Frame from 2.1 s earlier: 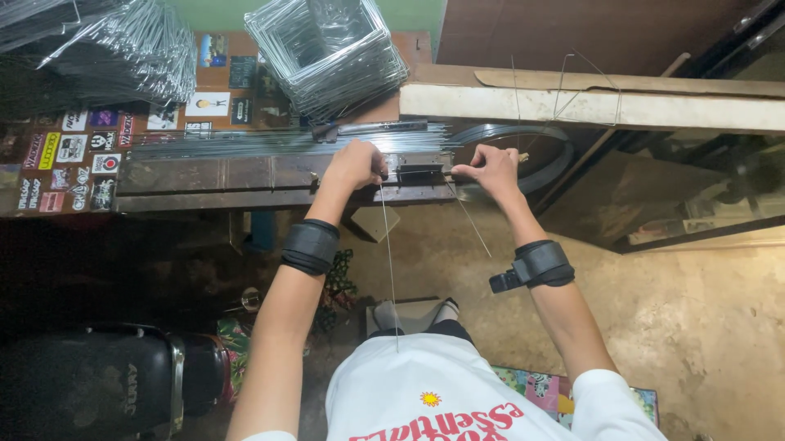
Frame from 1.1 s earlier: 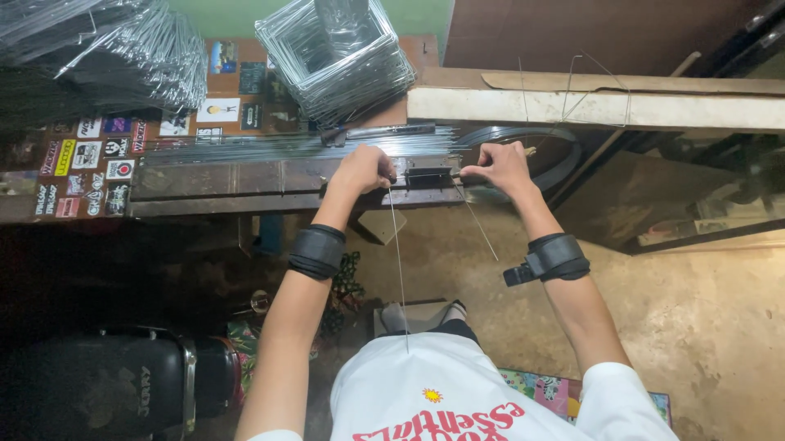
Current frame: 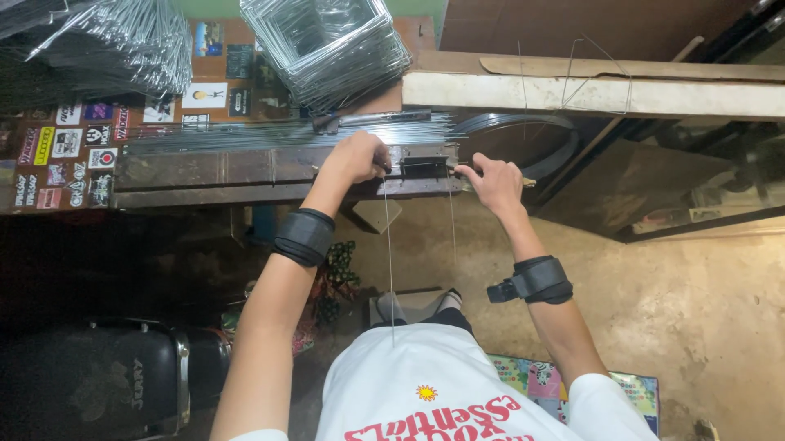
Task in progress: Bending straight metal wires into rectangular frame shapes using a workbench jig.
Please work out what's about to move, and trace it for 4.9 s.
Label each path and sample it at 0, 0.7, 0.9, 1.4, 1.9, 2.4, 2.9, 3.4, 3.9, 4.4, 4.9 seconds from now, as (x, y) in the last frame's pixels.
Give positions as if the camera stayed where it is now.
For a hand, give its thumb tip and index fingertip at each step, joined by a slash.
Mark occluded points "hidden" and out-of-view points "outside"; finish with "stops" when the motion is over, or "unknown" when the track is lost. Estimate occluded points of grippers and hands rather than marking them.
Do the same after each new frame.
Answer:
wooden-handled wire bending tool: (495, 176) (494, 183) (493, 186) (493, 183) (492, 178) (497, 172) (495, 184) (493, 189) (491, 188) (486, 183) (471, 202)
right hand: (456, 167)/(480, 172) (456, 169)/(479, 179) (457, 170)/(480, 182) (457, 169)/(479, 181) (457, 171)/(478, 178) (458, 170)/(481, 172) (456, 172)/(478, 178) (456, 172)/(477, 184) (455, 175)/(478, 186) (457, 179)/(481, 181) (446, 213)/(452, 192)

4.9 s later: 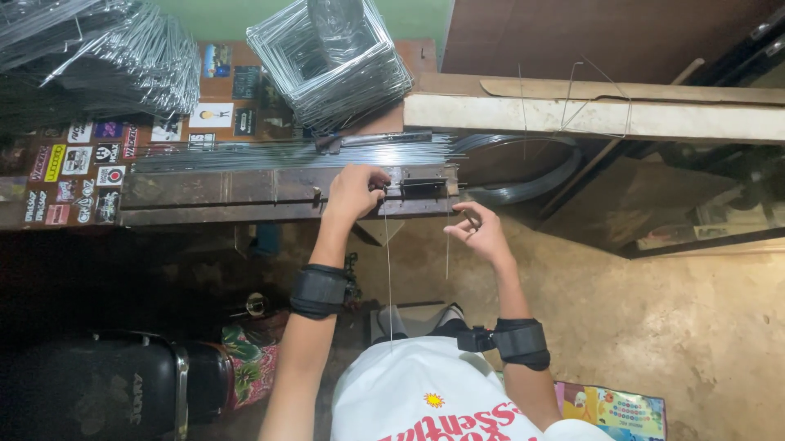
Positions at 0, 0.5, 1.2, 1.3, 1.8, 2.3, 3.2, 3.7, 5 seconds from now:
thin bent metal wire: (386, 223) (385, 222) (402, 220) (402, 219) (397, 212) (396, 213) (394, 221) (382, 226) (357, 242)
wooden-handled wire bending tool: (472, 219) (471, 227) (485, 218) (485, 211) (477, 223) (475, 211) (467, 213) (447, 207) (451, 192)
left hand: (384, 194)/(387, 179) (388, 195)/(389, 177) (382, 182)/(382, 172) (385, 182)/(386, 174) (398, 209)/(397, 171) (397, 201)/(390, 182) (395, 212)/(387, 197) (381, 207)/(376, 194) (356, 195)/(360, 182)
right hand: (447, 230)/(453, 209) (445, 230)/(448, 210) (458, 206)/(458, 197) (464, 200)/(465, 192) (462, 198)/(464, 177) (465, 201)/(462, 170) (466, 210)/(455, 171) (438, 205)/(420, 185) (442, 183)/(447, 169)

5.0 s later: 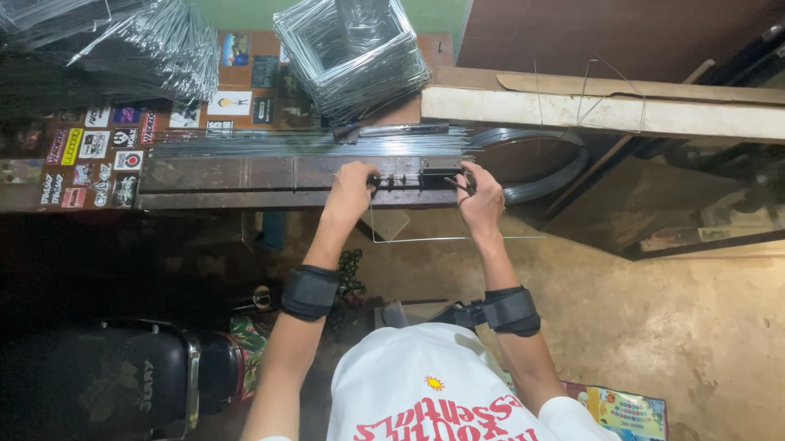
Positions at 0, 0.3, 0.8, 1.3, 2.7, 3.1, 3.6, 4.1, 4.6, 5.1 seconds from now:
wooden-handled wire bending tool: (469, 185) (466, 185) (464, 190) (468, 193) (466, 195) (469, 197) (469, 194) (487, 188) (511, 154) (498, 139)
right hand: (460, 176)/(465, 162) (459, 181)/(463, 160) (458, 189)/(464, 160) (458, 190)/(467, 164) (454, 197)/(462, 166) (456, 197)/(463, 166) (455, 195)/(462, 165) (469, 190)/(472, 158) (482, 176)/(496, 173) (472, 179)/(486, 160)

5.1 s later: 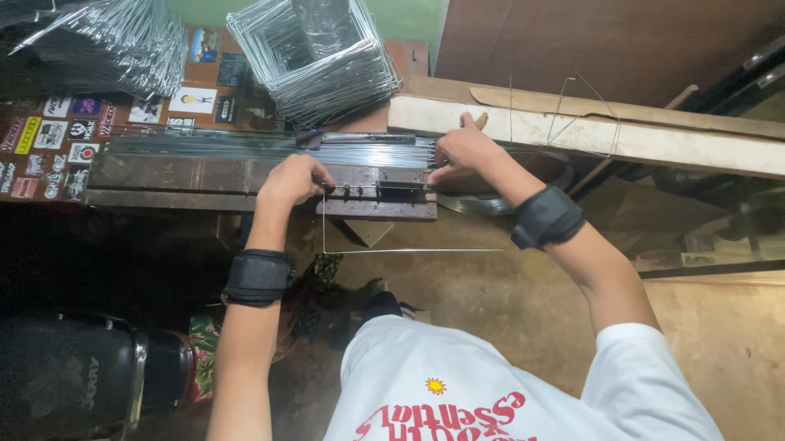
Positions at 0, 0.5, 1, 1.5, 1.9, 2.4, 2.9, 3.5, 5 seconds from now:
wooden-handled wire bending tool: (459, 147) (431, 138) (444, 145) (462, 154) (471, 167) (479, 181) (484, 192) (483, 189) (480, 204)
right hand: (431, 187)/(448, 168) (431, 183)/(424, 158) (431, 187)/(444, 161) (437, 186)/(462, 164) (436, 188)/(470, 177) (439, 190)/(472, 190) (442, 191)/(461, 194) (442, 192)/(470, 197) (442, 194)/(468, 208)

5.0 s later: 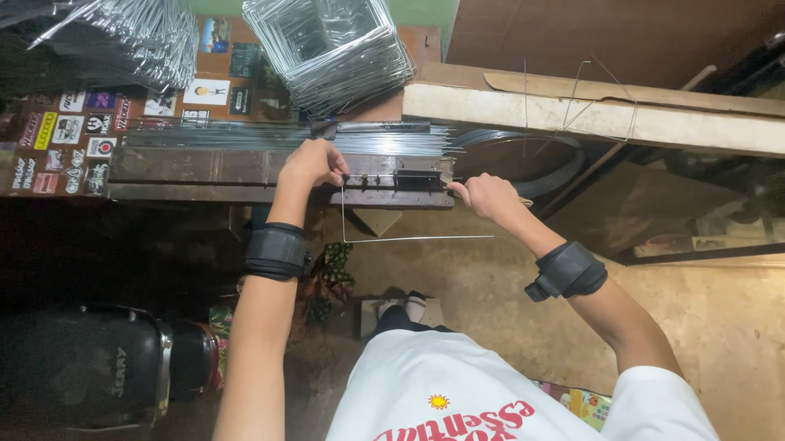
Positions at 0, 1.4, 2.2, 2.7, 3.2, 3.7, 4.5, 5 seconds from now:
thin bent metal wire: (345, 233) (342, 228) (346, 218) (371, 165) (348, 210) (346, 217) (340, 219) (340, 220)
wooden-handled wire bending tool: (488, 195) (481, 194) (476, 203) (494, 175) (476, 180) (469, 170) (474, 185) (479, 188)
right hand: (451, 185)/(476, 199) (446, 182)/(464, 196) (459, 211)/(456, 210) (480, 155)/(471, 151) (459, 178)/(449, 174) (455, 176)/(445, 168) (463, 187)/(454, 179) (467, 190)/(458, 179)

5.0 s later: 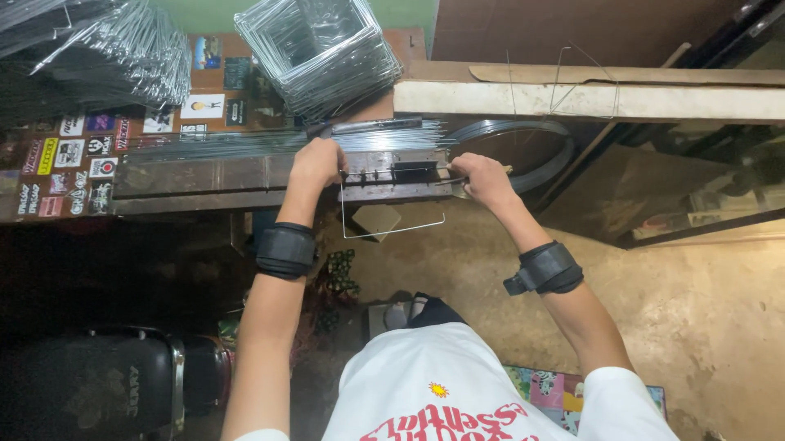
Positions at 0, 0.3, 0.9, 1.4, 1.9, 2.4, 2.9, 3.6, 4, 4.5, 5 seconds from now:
wooden-handled wire bending tool: (476, 175) (473, 172) (483, 141) (469, 128) (436, 119) (445, 123) (458, 126) (471, 143) (477, 151) stops
right hand: (465, 178)/(455, 169) (456, 175)/(454, 169) (450, 168)/(468, 154) (444, 169)/(464, 150) (441, 163)/(434, 136) (440, 167)/(439, 139) (438, 167)/(452, 143) (435, 166)/(469, 158) (436, 169)/(473, 167) (439, 170)/(473, 169) (441, 169)/(479, 164)

